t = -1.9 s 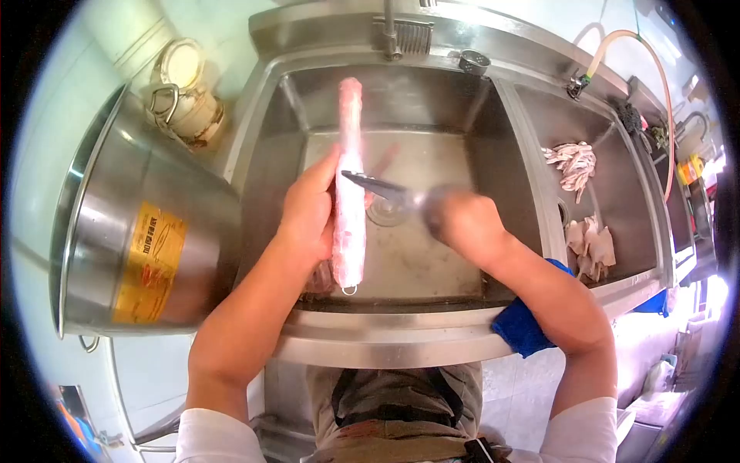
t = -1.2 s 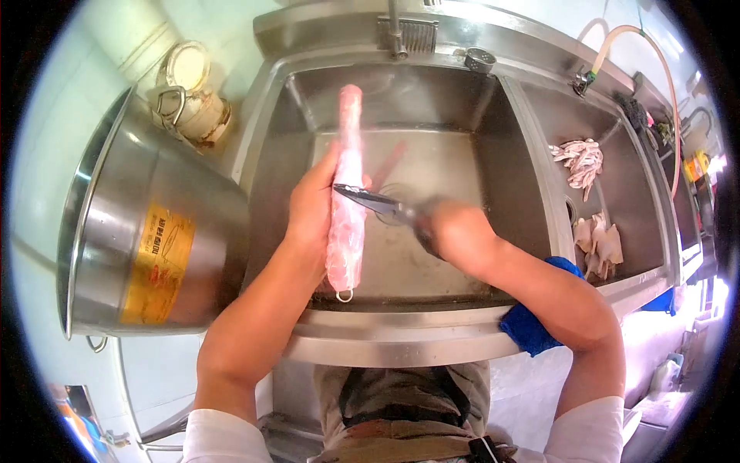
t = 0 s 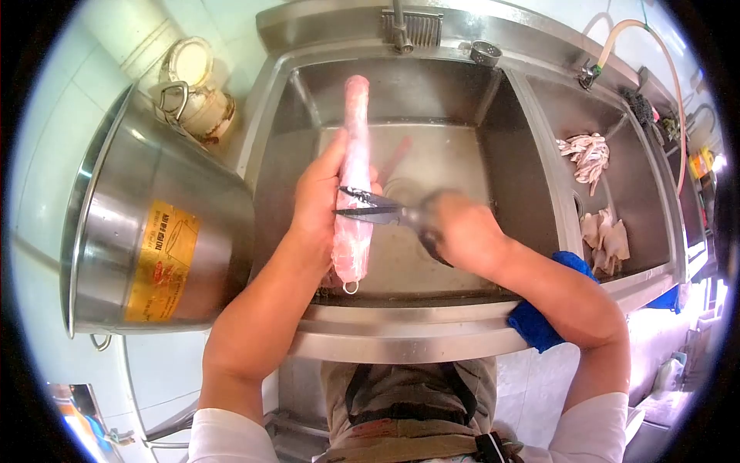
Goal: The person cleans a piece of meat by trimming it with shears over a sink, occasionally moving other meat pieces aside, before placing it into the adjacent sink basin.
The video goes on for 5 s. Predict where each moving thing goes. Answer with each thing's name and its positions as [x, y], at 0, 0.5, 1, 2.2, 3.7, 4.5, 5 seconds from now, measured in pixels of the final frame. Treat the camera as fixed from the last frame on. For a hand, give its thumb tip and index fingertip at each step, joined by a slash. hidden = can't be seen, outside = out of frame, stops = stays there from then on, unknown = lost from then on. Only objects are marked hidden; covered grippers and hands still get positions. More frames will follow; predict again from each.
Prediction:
black-handled kitchen shears: [408, 215] [401, 228] [403, 226] [427, 184] [425, 183] [412, 191] [406, 200]
left hand: [339, 131]/[360, 155] [327, 126]/[347, 145] [327, 133]/[347, 136] [324, 126]/[352, 132] [342, 130]/[363, 141] [340, 131]/[359, 145] [335, 131]/[356, 154]
right hand: [432, 231]/[444, 214] [433, 240]/[437, 224] [435, 250]/[437, 232] [448, 221]/[454, 215] [440, 222]/[448, 221] [440, 225]/[445, 210] [438, 215]/[447, 214]

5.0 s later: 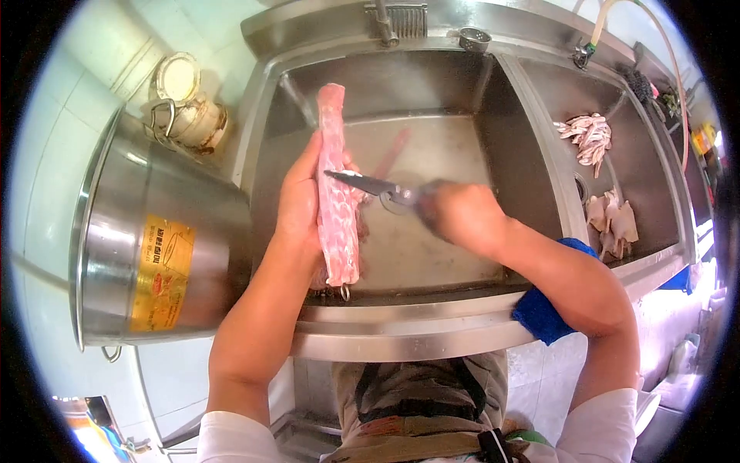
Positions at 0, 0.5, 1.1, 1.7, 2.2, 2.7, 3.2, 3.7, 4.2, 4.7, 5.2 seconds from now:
long pink meat neck with white fat and metal ring: [336, 185] [339, 184] [339, 183] [335, 182] [334, 184] [332, 180] [322, 172] [314, 172] [319, 176] [326, 171] [330, 174]
black-handled kitchen shears: [400, 194] [400, 194] [402, 189] [402, 185] [407, 178] [407, 180] [404, 209] [411, 204] [399, 210] [401, 198] [396, 194]
left hand: [317, 132]/[340, 154] [319, 130]/[341, 149] [322, 133]/[343, 150] [324, 135]/[347, 147] [319, 135]/[341, 151] [314, 127]/[338, 142] [299, 132]/[332, 148] [285, 132]/[316, 145] [293, 135]/[322, 149] [297, 129]/[340, 127] [303, 134]/[339, 127]
right hand: [433, 207]/[443, 206] [433, 213]/[438, 195] [434, 211]/[440, 199] [424, 198]/[437, 192] [426, 200]/[439, 197] [440, 214]/[442, 205] [439, 230]/[439, 208] [427, 234]/[434, 225] [434, 226]/[442, 216] [431, 215]/[438, 203] [428, 215]/[431, 201]

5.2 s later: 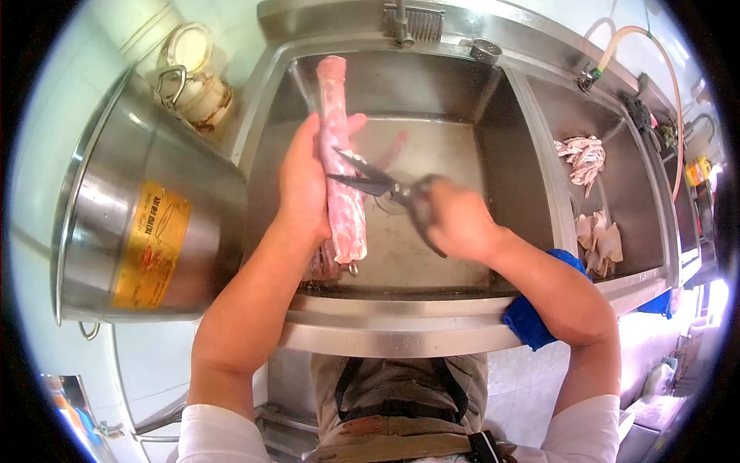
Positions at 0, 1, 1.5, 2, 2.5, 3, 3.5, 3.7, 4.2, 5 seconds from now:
long pink meat neck with white fat and metal ring: [340, 162] [353, 161] [399, 198] [375, 171] [366, 138] [370, 152] [366, 155] [364, 153] [368, 154] [377, 175]
black-handled kitchen shears: [399, 191] [420, 157] [465, 216] [448, 232] [441, 151] [416, 168] [435, 161] [421, 172] [431, 161] [448, 138]
left hand: [320, 118]/[355, 117] [334, 123]/[366, 126] [399, 194]/[393, 183] [381, 164]/[377, 163] [357, 129]/[372, 126] [362, 149]/[377, 138] [358, 153]/[376, 136] [354, 152]/[370, 134] [367, 155]/[373, 131] [401, 185]/[395, 155]
right hand: [429, 214]/[433, 201] [436, 196]/[448, 196] [477, 234]/[480, 235] [466, 240]/[465, 236] [460, 192]/[469, 181] [439, 200]/[449, 181] [441, 191]/[450, 187] [445, 204]/[451, 190] [443, 195]/[453, 189] [453, 183]/[462, 180]

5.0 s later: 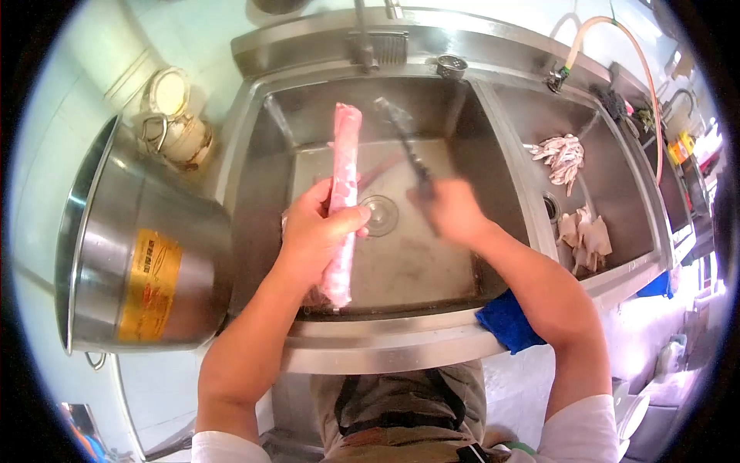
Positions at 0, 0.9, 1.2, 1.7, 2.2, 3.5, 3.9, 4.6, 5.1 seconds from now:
long pink meat neck with white fat and metal ring: [343, 205] [332, 197] [325, 198] [298, 198] [298, 200] [277, 198] [266, 196] [247, 190] [271, 198]
black-handled kitchen shears: [414, 160] [413, 198] [432, 255] [386, 223] [373, 245] [368, 257] [364, 250] [356, 249] [365, 229]
left hand: [365, 212]/[359, 184] [330, 186]/[343, 176] [319, 176]/[328, 172] [283, 152]/[308, 164] [281, 149]/[303, 159] [255, 151]/[275, 156] [233, 158]/[252, 158] [211, 161]/[230, 160] [245, 154]/[273, 148]
right hand: [422, 203]/[431, 198] [430, 224]/[439, 219] [451, 259]/[455, 253] [416, 249]/[415, 232] [412, 259]/[417, 245] [405, 275]/[404, 263] [397, 277]/[401, 250] [391, 273]/[401, 255] [387, 267]/[395, 251]

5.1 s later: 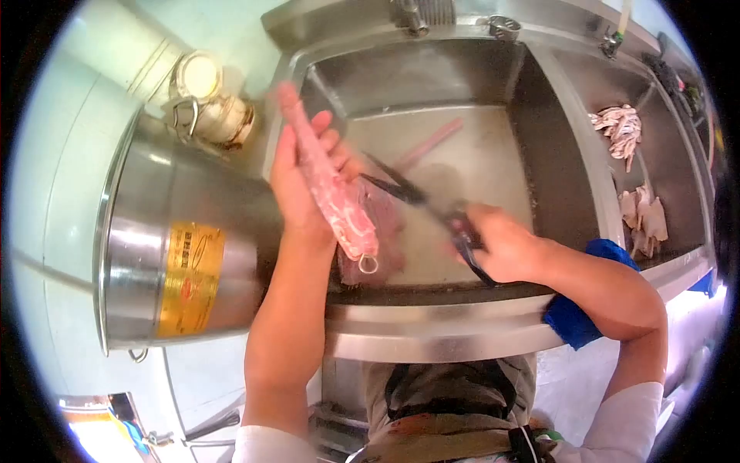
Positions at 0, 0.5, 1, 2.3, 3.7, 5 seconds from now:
long pink meat neck with white fat and metal ring: [325, 176] [333, 178] [333, 178] [315, 177] [338, 177] [416, 160]
black-handled kitchen shears: [431, 206] [428, 234] [432, 237] [416, 247] [428, 226] [567, 110]
left hand: [290, 129]/[323, 120] [297, 128]/[331, 125] [296, 128]/[330, 125] [284, 131]/[308, 134] [309, 128]/[338, 129] [423, 131]/[411, 126]
right hand: [456, 248]/[464, 230] [468, 243]/[475, 224] [465, 257]/[465, 233] [457, 256]/[455, 236] [461, 240]/[467, 215] [586, 163]/[598, 174]

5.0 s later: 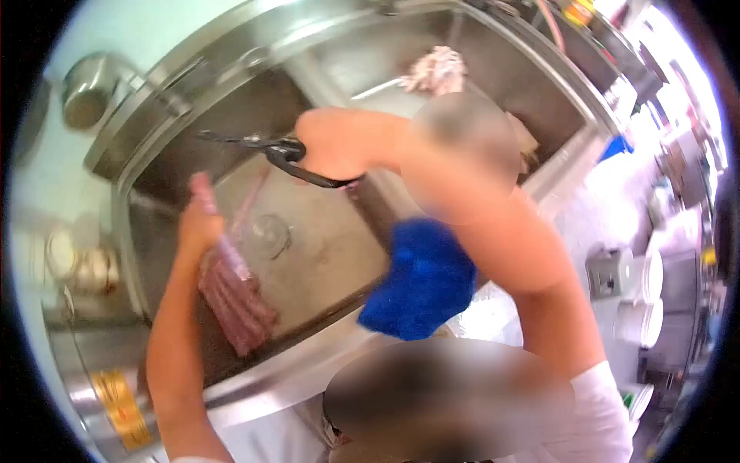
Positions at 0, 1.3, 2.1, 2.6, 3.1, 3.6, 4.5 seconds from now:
black-handled kitchen shears: [261, 144] [424, 73] [233, 192] [226, 242] [237, 238] [238, 241] [233, 237]
slender darker pink meat neck: [250, 200] [249, 201] [178, 224] [161, 229] [162, 233] stops
left hand: [214, 209]/[207, 209] [250, 223]/[243, 218] [166, 235]/[181, 237] [151, 250]/[157, 248] [151, 254]/[160, 247] [143, 255]/[152, 251] [144, 252]/[148, 248]
right hand: [308, 176]/[338, 172] [443, 93]/[452, 89] [274, 227]/[277, 205] [257, 258]/[257, 237] [268, 255]/[266, 240] [264, 250]/[270, 240] [258, 258]/[259, 245]

